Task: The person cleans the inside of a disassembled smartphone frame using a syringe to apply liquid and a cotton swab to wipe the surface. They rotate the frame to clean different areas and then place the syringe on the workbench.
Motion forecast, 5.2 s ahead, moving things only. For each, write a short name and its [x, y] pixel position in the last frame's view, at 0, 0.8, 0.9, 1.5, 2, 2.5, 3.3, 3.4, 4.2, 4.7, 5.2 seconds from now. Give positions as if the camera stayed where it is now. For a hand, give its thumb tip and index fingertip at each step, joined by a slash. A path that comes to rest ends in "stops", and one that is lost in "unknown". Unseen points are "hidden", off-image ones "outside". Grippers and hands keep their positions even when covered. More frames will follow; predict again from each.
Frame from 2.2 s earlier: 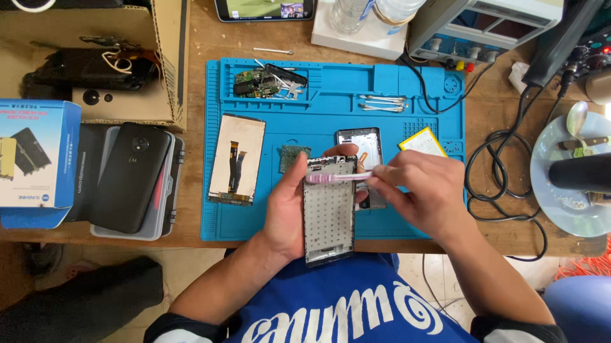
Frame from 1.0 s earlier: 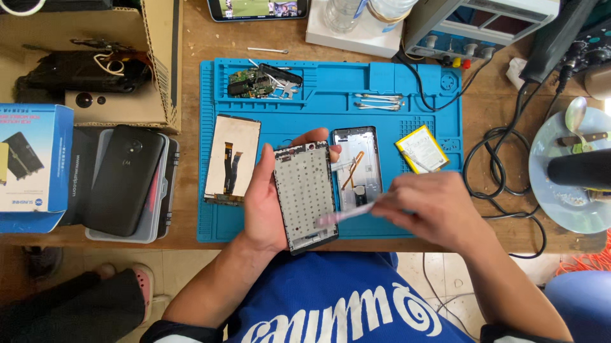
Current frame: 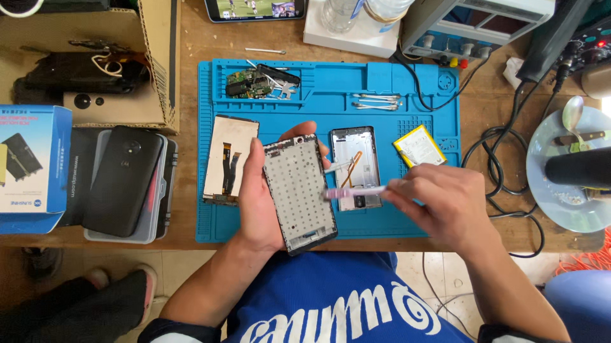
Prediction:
smartphone frame with perforated metal plate: [300, 194] [308, 194] [299, 188] [298, 191] [311, 200] [319, 219] [312, 219] [319, 219] [309, 206] [318, 213] [299, 191]
pink and white toothbrush: [382, 190] [345, 185] [343, 188] [340, 196] [342, 177] [339, 183] [371, 170] [362, 174] [343, 207] [346, 180] [360, 183]
left hand: [256, 140]/[311, 129] [249, 161]/[296, 131] [237, 158]/[283, 126] [239, 155]/[289, 130] [260, 159]/[310, 132] [255, 175]/[341, 160] [244, 173]/[342, 158] [251, 172]/[344, 159] [242, 167]/[328, 147] [251, 166]/[338, 149] [236, 144]/[308, 126]
right hand: [383, 194]/[395, 190] [350, 191]/[348, 177] [351, 200]/[346, 186] [348, 207]/[339, 193] [351, 184]/[342, 175] [347, 180]/[334, 175] [374, 170]/[373, 166] [363, 175]/[365, 171] [343, 206]/[342, 203] [348, 184]/[347, 181] [360, 187]/[359, 184]

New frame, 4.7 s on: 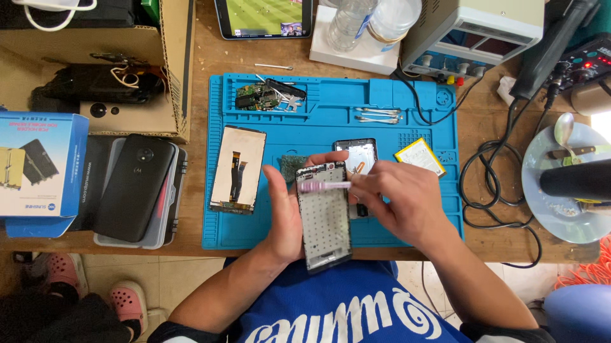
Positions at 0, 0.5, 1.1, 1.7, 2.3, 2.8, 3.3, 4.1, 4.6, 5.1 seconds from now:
smartphone frame with perforated metal plate: [324, 216] [306, 194] [279, 177] [277, 176] [274, 174] [280, 175] [305, 197] [314, 208] [316, 214] [321, 220]
pink and white toothbrush: [351, 185] [364, 187] [366, 199] [352, 225] [358, 219] [360, 222] [377, 200] [384, 176] [378, 174] [367, 178]
left hand: [260, 170]/[343, 155] [247, 148]/[315, 132] [207, 160]/[263, 122] [201, 168]/[250, 129] [195, 162]/[242, 123] [203, 159]/[251, 123] [260, 147]/[315, 141] [281, 149]/[334, 149] [277, 154]/[338, 152] [256, 171]/[344, 164]
right hand: [353, 189]/[353, 185] [364, 192]/[363, 188] [365, 200]/[368, 198] [349, 229]/[354, 224] [355, 221]/[363, 222] [357, 223]/[366, 227] [376, 203]/[383, 200] [386, 179]/[390, 179] [378, 178]/[381, 175] [366, 179]/[366, 174]

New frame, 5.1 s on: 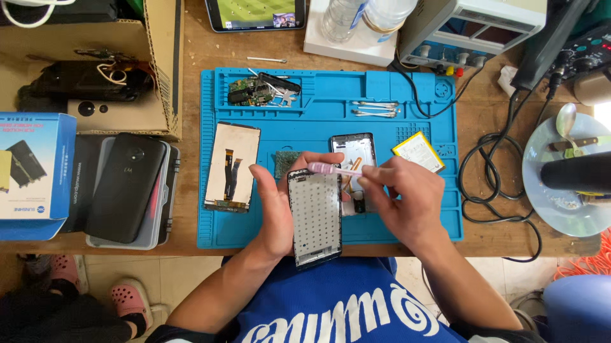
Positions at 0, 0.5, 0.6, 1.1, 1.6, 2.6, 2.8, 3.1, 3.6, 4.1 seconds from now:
pink and white toothbrush: [363, 174] [346, 188] [350, 179] [351, 186] [367, 179] [354, 188] [379, 175] [381, 173] [351, 189] [381, 176]
left hand: [247, 169]/[339, 160] [253, 172]/[341, 162] [254, 171]/[342, 164] [260, 174]/[344, 167] [249, 177]/[346, 170] [256, 182]/[346, 171] [244, 177]/[335, 168] [245, 178]/[336, 169] [270, 183]/[346, 176] [250, 176]/[345, 164]
right hand: [362, 176]/[362, 170] [346, 189]/[348, 184] [350, 181]/[352, 176] [350, 186]/[353, 179] [366, 179]/[368, 175] [354, 186]/[352, 181] [376, 175]/[379, 171] [378, 173]/[381, 171] [350, 189]/[352, 185] [379, 177]/[382, 172]

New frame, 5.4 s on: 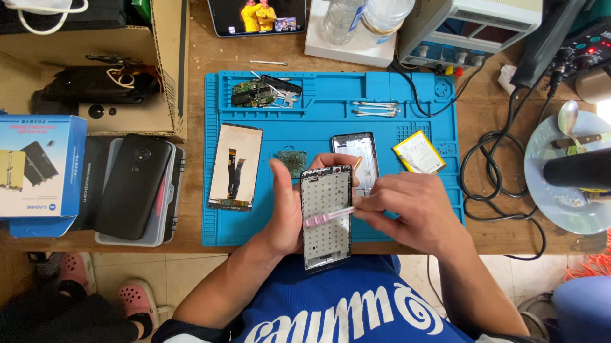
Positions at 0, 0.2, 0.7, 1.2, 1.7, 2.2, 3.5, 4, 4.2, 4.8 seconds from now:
smartphone frame with perforated metal plate: [327, 218] [331, 222] [296, 187] [275, 178] [271, 179] [266, 176] [305, 211] [311, 211] [301, 199] [293, 189]
pink and white toothbrush: [354, 209] [357, 197] [354, 217] [353, 223] [356, 220] [368, 206] [370, 210] [381, 176] [370, 222] [351, 195]
left hand: [269, 162]/[350, 161] [284, 158]/[353, 159] [229, 144]/[298, 124] [192, 181]/[244, 135] [186, 186]/[238, 137] [178, 178]/[228, 131] [269, 144]/[329, 151] [272, 148]/[334, 152] [253, 141]/[314, 136] [220, 178]/[270, 142]
right hand: [353, 205]/[359, 206] [354, 200]/[357, 197] [354, 220]/[356, 218] [349, 226]/[359, 225] [353, 224]/[362, 222] [365, 210]/[379, 214] [368, 211]/[374, 211] [381, 183]/[386, 184] [368, 223]/[377, 219] [353, 202]/[354, 190]

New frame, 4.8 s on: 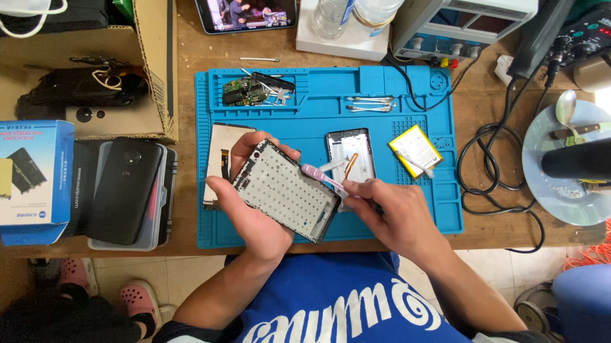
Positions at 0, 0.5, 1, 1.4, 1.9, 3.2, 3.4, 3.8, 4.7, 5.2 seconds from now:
smartphone frame with perforated metal plate: [286, 191] [281, 191] [250, 186] [262, 189] [294, 201] [286, 200] [275, 194] [272, 188] [312, 162] [291, 168]
pink and white toothbrush: [347, 193] [343, 195] [350, 205] [348, 200] [330, 172] [305, 211] [318, 225] [312, 219] [395, 203] [389, 190]
left hand: [210, 182]/[261, 143] [200, 175]/[253, 143] [160, 178]/[218, 137] [175, 178]/[229, 141] [229, 174]/[278, 143] [204, 184]/[270, 157] [190, 171]/[257, 148] [193, 155]/[249, 143] [242, 163]/[272, 115] [246, 143]/[316, 117]
right hand: [350, 201]/[350, 188] [345, 203]/[353, 198] [353, 215]/[355, 212] [349, 211]/[351, 205] [330, 183]/[334, 174] [320, 224]/[305, 219] [337, 231]/[316, 232] [329, 225]/[311, 226] [355, 199]/[367, 191] [402, 199]/[378, 192]

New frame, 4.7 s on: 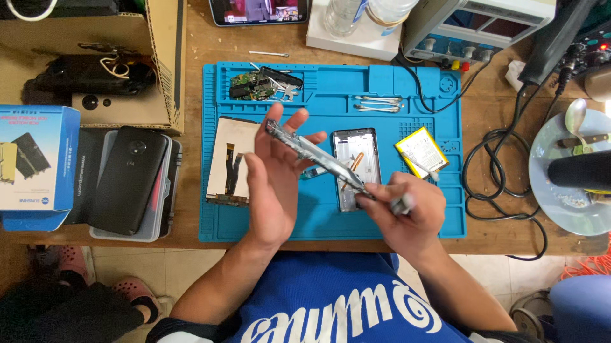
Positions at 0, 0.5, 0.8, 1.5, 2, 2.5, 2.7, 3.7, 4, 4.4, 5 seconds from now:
smartphone frame with perforated metal plate: [318, 158] [296, 163] [296, 165] [297, 172] [304, 170] [314, 172] [310, 173] [323, 169] [321, 171] [315, 174] [307, 177]
pink and white toothbrush: [399, 203] [394, 191] [373, 188] [371, 214] stops
left hand: [248, 156]/[280, 109] [252, 137]/[323, 113] [248, 134]/[325, 118] [285, 185]/[283, 139] [255, 149]/[328, 140] [269, 147]/[339, 149] [268, 151]/[334, 149] [308, 156]/[346, 152] [311, 158]/[345, 154] [307, 161]/[340, 155] [253, 146]/[333, 148]
right hand: [359, 197]/[371, 190] [408, 199]/[383, 191] [378, 194]/[373, 177] [328, 240]/[337, 195] [336, 202]/[352, 212] [391, 104]/[393, 100] [395, 103]/[397, 100] [400, 97]/[411, 100] [389, 92]/[405, 97] [395, 96]/[400, 98] [392, 109]/[403, 103]

